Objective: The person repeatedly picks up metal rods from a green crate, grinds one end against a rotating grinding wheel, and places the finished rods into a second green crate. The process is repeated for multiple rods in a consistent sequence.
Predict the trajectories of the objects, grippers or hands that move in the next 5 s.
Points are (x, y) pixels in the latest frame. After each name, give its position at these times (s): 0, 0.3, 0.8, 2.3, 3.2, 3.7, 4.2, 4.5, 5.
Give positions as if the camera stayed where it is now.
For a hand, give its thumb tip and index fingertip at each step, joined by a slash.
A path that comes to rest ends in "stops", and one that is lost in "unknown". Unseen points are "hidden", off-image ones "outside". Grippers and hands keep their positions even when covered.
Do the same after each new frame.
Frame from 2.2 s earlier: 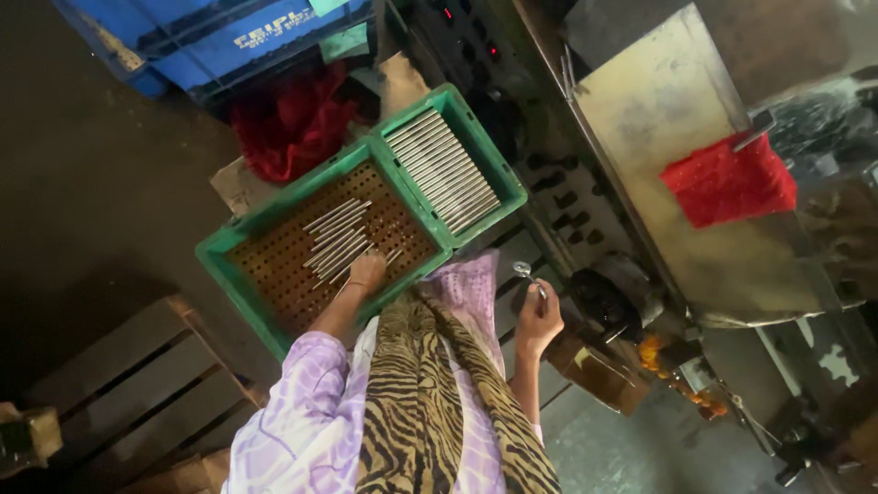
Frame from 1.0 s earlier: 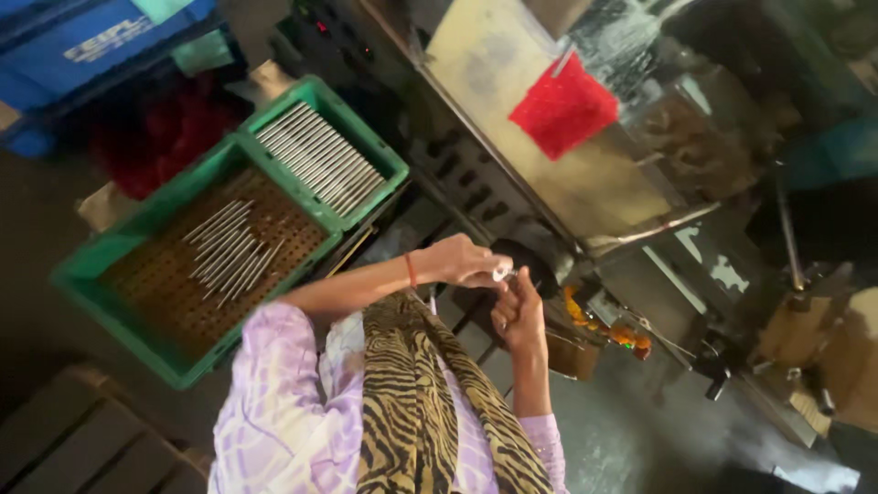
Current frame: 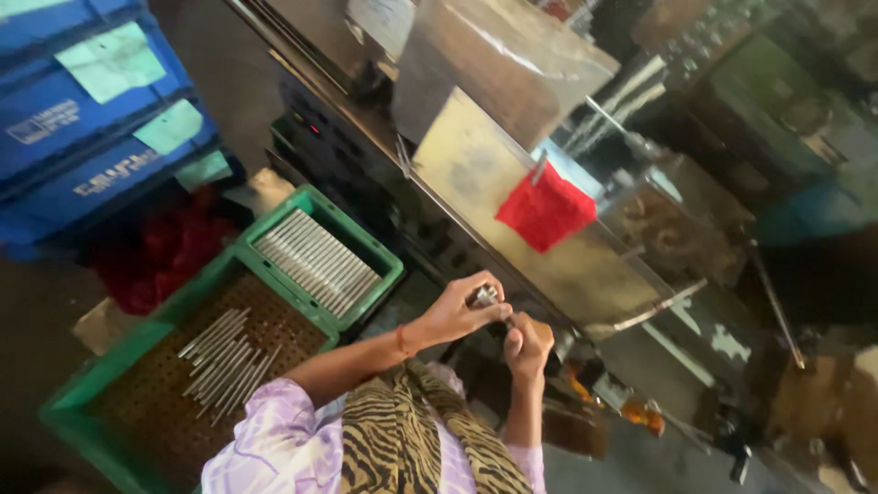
steel rod: (480, 298) (426, 296) (395, 263) (414, 317) (528, 299) (596, 177) (568, 148) (575, 142) (579, 128)
steel rod: (606, 115) (606, 115) (606, 115) (606, 115) (606, 115) (606, 115) (595, 123) (587, 126) (584, 126)
ring-shaped metal clamp with screw: (487, 298) (462, 257) (391, 216) (445, 279) (545, 286) (597, 143) (567, 126) (561, 115) (557, 111)
ring-shaped metal clamp with screw: hidden hidden hidden hidden hidden (584, 99) (584, 99) (577, 104) (568, 108)
long metal tailstock lever: (777, 307) (777, 307) (777, 307) (777, 307) (777, 307) (766, 304) (744, 322) (757, 321) (762, 308)
left hand: (503, 304)/(495, 297) (469, 265)/(464, 268) (399, 205)/(397, 209) (451, 275)/(448, 280) (561, 285)/(555, 284) (622, 152)/(611, 153) (594, 113)/(588, 113) (587, 109)/(581, 104) (584, 108)/(568, 99)
right hand: (509, 321)/(508, 314) (487, 288)/(492, 285) (444, 223)/(441, 226) (469, 301)/(469, 300) (546, 332)/(545, 343) (788, 316)/(789, 330) (773, 362)/(755, 372) (793, 358)/(778, 376) (792, 360)/(775, 374)

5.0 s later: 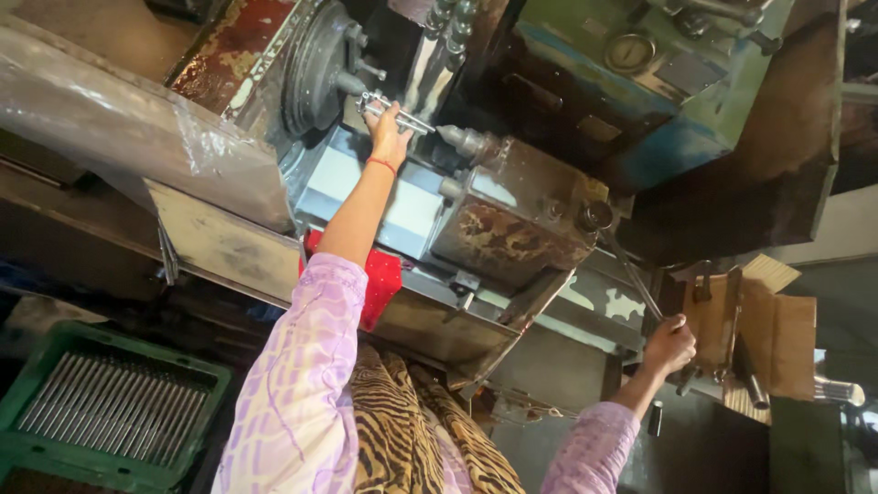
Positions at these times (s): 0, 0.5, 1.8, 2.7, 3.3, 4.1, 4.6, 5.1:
steel rod: (398, 122) (399, 124) (214, 353) (169, 422) (198, 426) (127, 431) (59, 473) (34, 484)
ring-shaped metal clamp with screw: (366, 108) (365, 104) (173, 351) (115, 439) (159, 437) (122, 429) (51, 478) outside
small metal gauge: hidden hidden hidden (241, 382) (256, 396) hidden hidden hidden
left hand: (398, 91)/(379, 82) (393, 77)/(372, 77) (188, 319)/(187, 303) (138, 369)/(142, 355) (159, 363)/(158, 383) (192, 379)/(187, 385) (137, 399)/(142, 425) (113, 398)/(114, 415)
right hand: (682, 309)/(671, 322) (643, 360)/(668, 361) (373, 288)/(369, 290) (233, 383)/(246, 378) (238, 397)/(250, 392) (401, 286)/(406, 282) (186, 397)/(186, 411) (138, 401)/(132, 400)

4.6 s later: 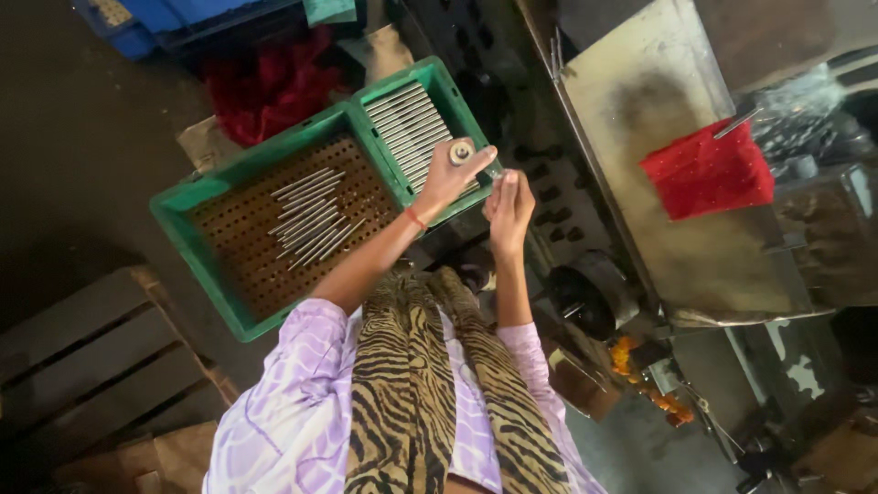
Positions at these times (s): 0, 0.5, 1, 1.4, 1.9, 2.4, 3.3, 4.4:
steel rod: (461, 154) (448, 149) (478, 164) (448, 199) (452, 197) hidden hidden hidden
steel rod: hidden hidden hidden hidden hidden hidden (347, 186) (505, 213)
ring-shaped metal clamp with screw: (464, 152) (451, 147) (505, 138) (583, 232) (575, 290) (563, 300) (542, 264) (523, 213)
left hand: (491, 150)/(470, 171) (482, 136)/(466, 149) (483, 173)/(471, 184) (455, 198)/(457, 194) (454, 206)/(479, 196) (461, 199)/(474, 196) (375, 163)/(371, 172) (500, 221)/(510, 199)
right hand: (515, 174)/(498, 185) (501, 150)/(483, 148) (527, 161)/(529, 159) (599, 258)/(600, 257) (584, 313)/(587, 311) (570, 320)/(574, 317) (553, 283)/(559, 280) (547, 240)/(544, 230)

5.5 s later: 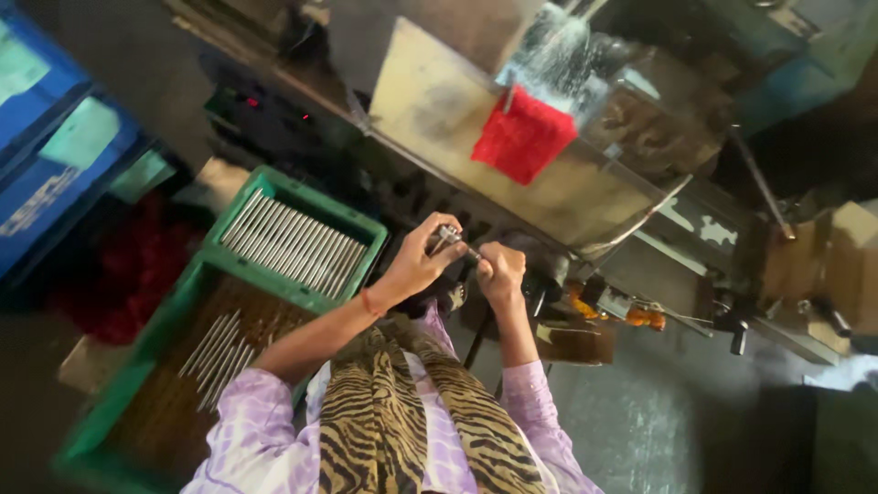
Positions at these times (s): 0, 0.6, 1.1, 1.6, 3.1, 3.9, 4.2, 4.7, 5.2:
steel rod: hidden hidden (549, 30) (544, 49) (533, 42) (538, 37) (549, 18) (475, 105) (357, 182)
steel rod: (443, 240) (580, 148) (555, 69) (553, 66) (553, 35) (560, 27) (567, 21) stops
ring-shaped metal clamp with screw: hidden hidden (528, 13) (526, 26) (514, 24) (519, 20) outside (479, 100) (429, 143)
ring-shaped metal clamp with screw: (450, 236) (587, 147) (541, 39) hidden (526, 21) (527, 16) (535, 9) outside hidden
long metal tailstock lever: (763, 185) (763, 185) (747, 197) (743, 199) (748, 186) (760, 187) stops
left hand: (459, 245)/(453, 230) (590, 154)/(593, 144) (565, 33)/(556, 22) (560, 29)/(550, 19) (549, 20)/(520, 9) (563, 5)/outside outside (498, 104)/(487, 118) (360, 168)/(367, 187)
right hand: (478, 256)/(482, 251) (601, 186)/(602, 182) (775, 215)/(764, 239) (777, 233)/(764, 250) (783, 233)/(769, 247) (750, 250)/(770, 250) (706, 295)/(716, 302) (622, 306)/(626, 306) (594, 146)/(602, 152)

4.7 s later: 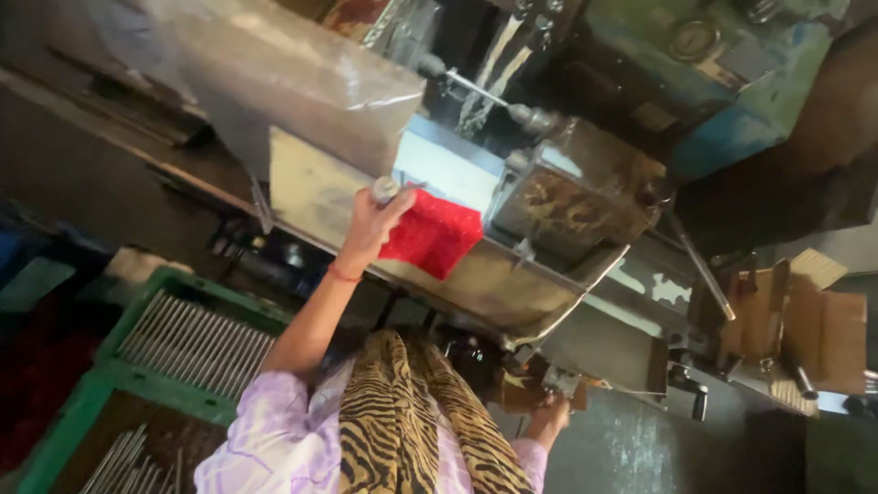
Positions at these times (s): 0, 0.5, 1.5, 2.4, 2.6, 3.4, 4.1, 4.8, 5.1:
steel rod: (384, 192) (260, 282) (259, 345) (231, 347) (236, 358) (225, 381) (235, 376) (144, 347) (135, 341)
ring-shaped metal clamp with screw: (386, 188) (334, 238) (233, 337) (247, 326) (255, 336) (250, 357) (257, 354) (369, 333) (387, 359)
small metal gauge: hidden (527, 225) (292, 361) (522, 236) (515, 254) stops
left hand: (408, 190)/(399, 205) (265, 265)/(278, 280) (225, 319)/(232, 303) (268, 324)/(251, 323) (277, 327)/(272, 346) (272, 337)/(263, 367) (274, 336)/(278, 353) (212, 348)/(185, 330) (194, 419)/(194, 425)
right hand: (572, 375)/(577, 374) (524, 216)/(535, 219) (301, 346)/(307, 342) (523, 213)/(535, 207) (362, 316)/(361, 318) (307, 341)/(303, 355) (297, 351)/(294, 340) (399, 342)/(400, 332) (411, 366)/(415, 355)

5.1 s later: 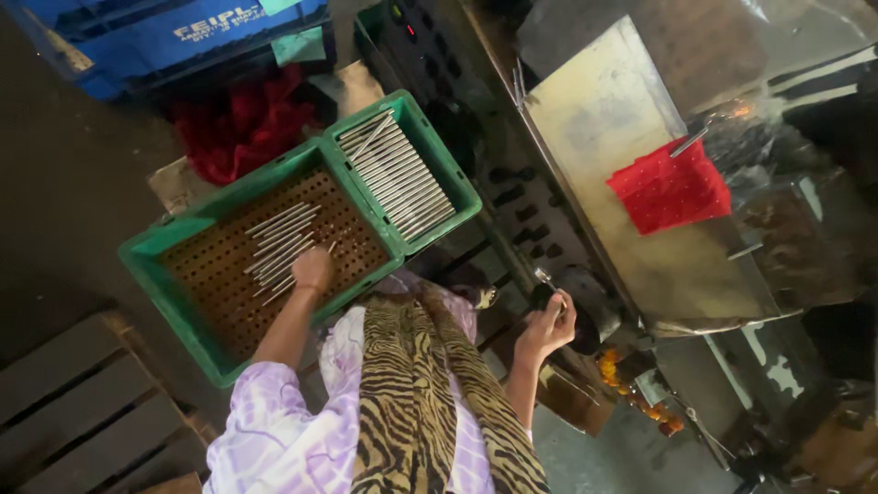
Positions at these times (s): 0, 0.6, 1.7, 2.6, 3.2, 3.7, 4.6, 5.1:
steel rod: (324, 258) (400, 202) (506, 249) (513, 255) (537, 278) (575, 277) (754, 161) (740, 133)
ring-shaped metal clamp with screw: (543, 277) (510, 257) (504, 244) (508, 247) (526, 267) (562, 270) (726, 124) (711, 103)
long metal tailstock lever: outside outside outside outside outside outside (860, 361) (824, 371)
left hand: (339, 233)/(334, 238) (392, 217)/(394, 211) (501, 248)/(504, 228) (522, 266)/(515, 262) (544, 301)/(539, 293) (574, 287)/(564, 280) (752, 126)/(743, 124) (755, 101)/(743, 88)
right hand: (558, 295)/(558, 290) (524, 277)/(525, 270) (525, 272)/(525, 264) (528, 279)/(532, 275) (520, 315)/(517, 322) (570, 324)/(583, 341) outside (846, 416)/(817, 425)

